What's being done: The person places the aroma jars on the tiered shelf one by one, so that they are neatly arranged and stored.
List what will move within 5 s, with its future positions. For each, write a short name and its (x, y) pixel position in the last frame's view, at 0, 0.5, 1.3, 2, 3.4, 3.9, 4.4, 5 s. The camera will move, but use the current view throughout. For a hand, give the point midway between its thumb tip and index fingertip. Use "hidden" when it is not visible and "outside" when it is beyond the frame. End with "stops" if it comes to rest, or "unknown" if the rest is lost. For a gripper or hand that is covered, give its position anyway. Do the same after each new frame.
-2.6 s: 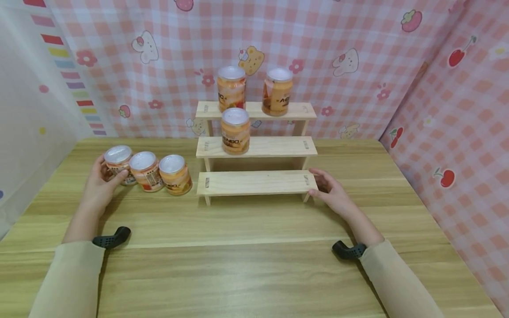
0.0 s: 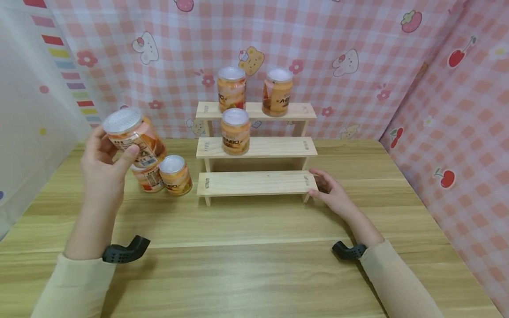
peach-orange aroma jar with silver lid: (134, 138) (166, 138) (230, 130) (269, 129) (282, 127) (281, 129) stops
left hand: (134, 133) (164, 133) (225, 126) (264, 126) (279, 123) (277, 124) (275, 126) (269, 142)

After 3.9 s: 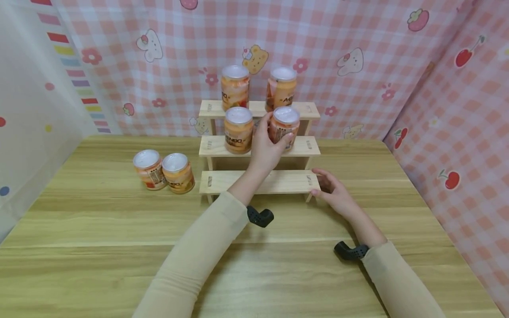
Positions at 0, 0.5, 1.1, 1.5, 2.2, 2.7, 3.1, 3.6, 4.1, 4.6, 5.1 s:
peach-orange aroma jar with silver lid: (150, 170) (150, 170) (150, 170) (150, 170) (150, 170) (150, 170) (150, 170) (150, 170) (150, 170) (134, 162) (135, 156)
left hand: (281, 123) (278, 125) (272, 141) (264, 149) (205, 163) (160, 167) (148, 167) (151, 163) (150, 163) (134, 155) (133, 149)

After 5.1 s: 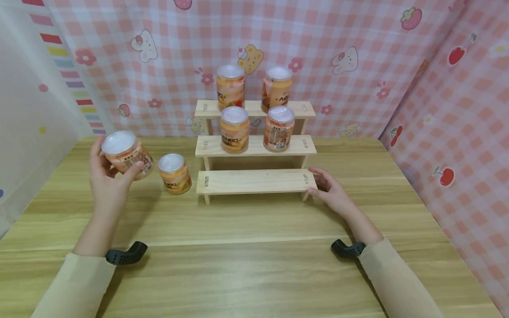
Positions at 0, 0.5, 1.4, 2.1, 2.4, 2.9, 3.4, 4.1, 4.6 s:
peach-orange aroma jar with silver lid: (127, 155) (145, 154) (205, 164) (232, 166) (238, 169) stops
left hand: (129, 149) (145, 148) (204, 157) (232, 160) (238, 163) (239, 164) (237, 163) (211, 165) (172, 161)

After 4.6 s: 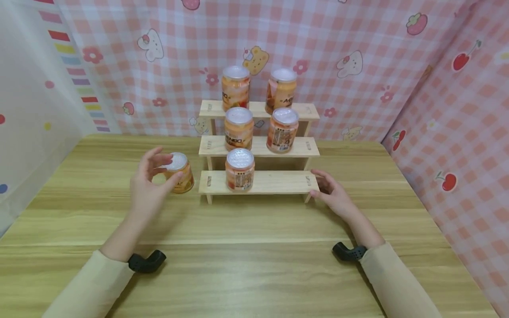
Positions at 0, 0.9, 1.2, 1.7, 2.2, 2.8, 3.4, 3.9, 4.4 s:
yellow-orange aroma jar with silver lid: (178, 172) (178, 172) (178, 172) (178, 174) (176, 174) (171, 168) (169, 157) (190, 151) (222, 150)
left hand: (176, 160) (172, 166) (177, 168) (177, 168) (176, 169) (171, 163) (170, 150) (187, 144) (219, 143)

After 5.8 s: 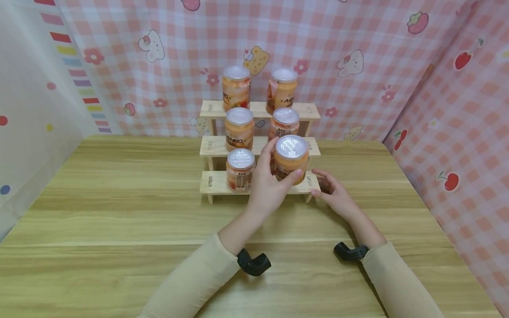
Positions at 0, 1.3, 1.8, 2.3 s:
yellow-orange aroma jar with silver lid: (291, 160) (286, 169) stops
left hand: (287, 154) (282, 164) (282, 164) (280, 157)

